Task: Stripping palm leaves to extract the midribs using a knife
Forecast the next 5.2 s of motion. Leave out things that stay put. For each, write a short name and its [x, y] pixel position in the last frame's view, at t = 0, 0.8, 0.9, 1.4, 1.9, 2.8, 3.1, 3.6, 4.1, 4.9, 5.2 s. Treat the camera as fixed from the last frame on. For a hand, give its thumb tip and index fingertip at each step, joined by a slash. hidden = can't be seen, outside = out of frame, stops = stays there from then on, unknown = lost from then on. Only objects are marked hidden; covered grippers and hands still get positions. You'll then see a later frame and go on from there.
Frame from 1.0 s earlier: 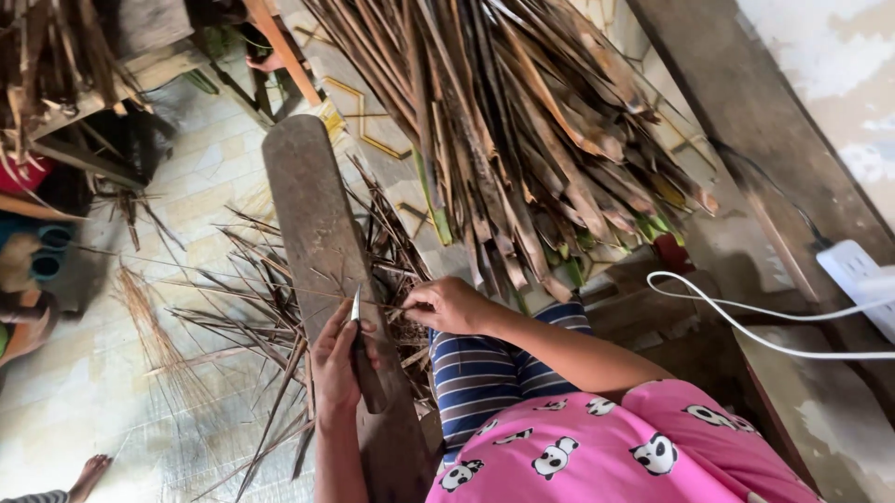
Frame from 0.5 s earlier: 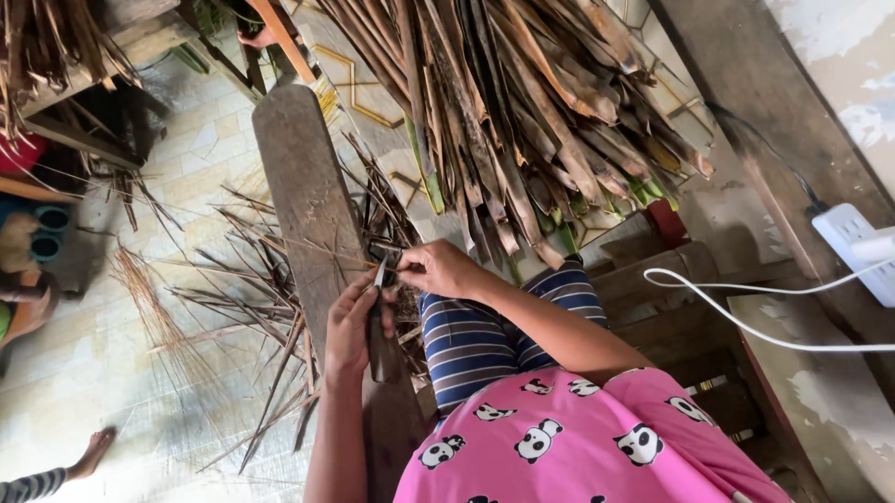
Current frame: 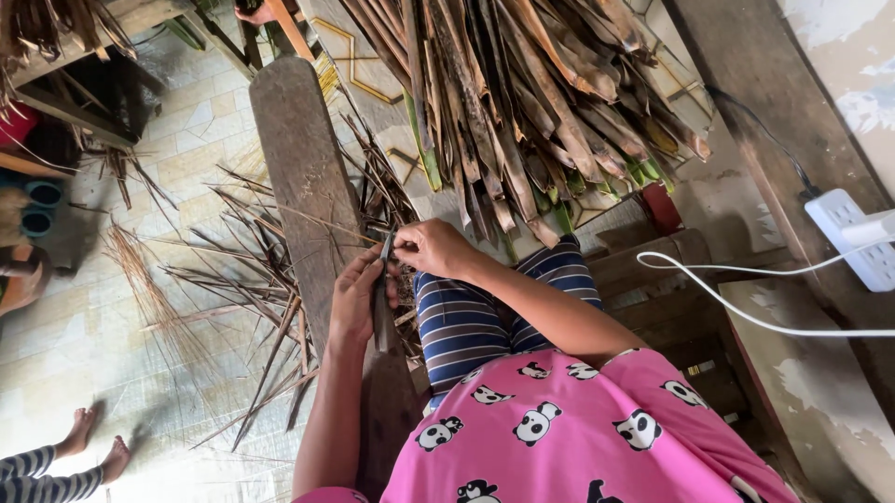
small knife with wooden handle: [382, 291] [379, 264] [378, 265] [366, 256] [293, 234] [347, 255] [280, 236] [367, 259] [328, 245] [286, 252] [331, 263]
thin palm leaf midrib: [336, 226] [324, 187] [324, 188] [321, 181] [327, 200] [315, 192] [325, 202] [325, 199] [318, 194] [314, 211] [316, 196]
left hand: [380, 262]/[384, 248] [374, 227]/[376, 219] [374, 226]/[376, 219] [365, 223]/[367, 217] [278, 194]/[283, 191] [347, 220]/[351, 216] [272, 198]/[274, 193] [368, 228]/[371, 217] [324, 211]/[327, 206] [268, 209]/[272, 201] [331, 233]/[331, 230]
right hand: [398, 252]/[396, 255] [385, 228]/[385, 225] [383, 226]/[385, 225] [382, 221]/[384, 225] [377, 223]/[377, 224] stops

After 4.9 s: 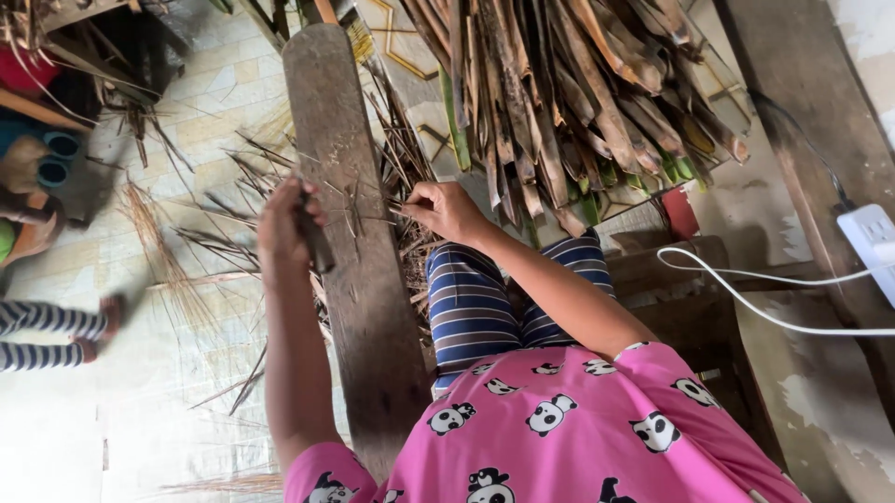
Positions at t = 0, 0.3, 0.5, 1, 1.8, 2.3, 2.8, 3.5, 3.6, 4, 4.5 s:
small knife with wooden handle: [309, 226] [353, 242] [364, 250] [369, 242] [373, 242] [378, 243] stops
thin palm leaf midrib: [343, 187] [346, 172] [343, 173] [345, 157] [345, 158] [348, 156] [340, 165] stops
left hand: [295, 181]/[300, 174] [357, 211]/[357, 209] [369, 218]/[369, 224] [363, 214]/[376, 208] [368, 216]/[376, 203] [372, 217]/[381, 204] [380, 220]/[388, 207] stops

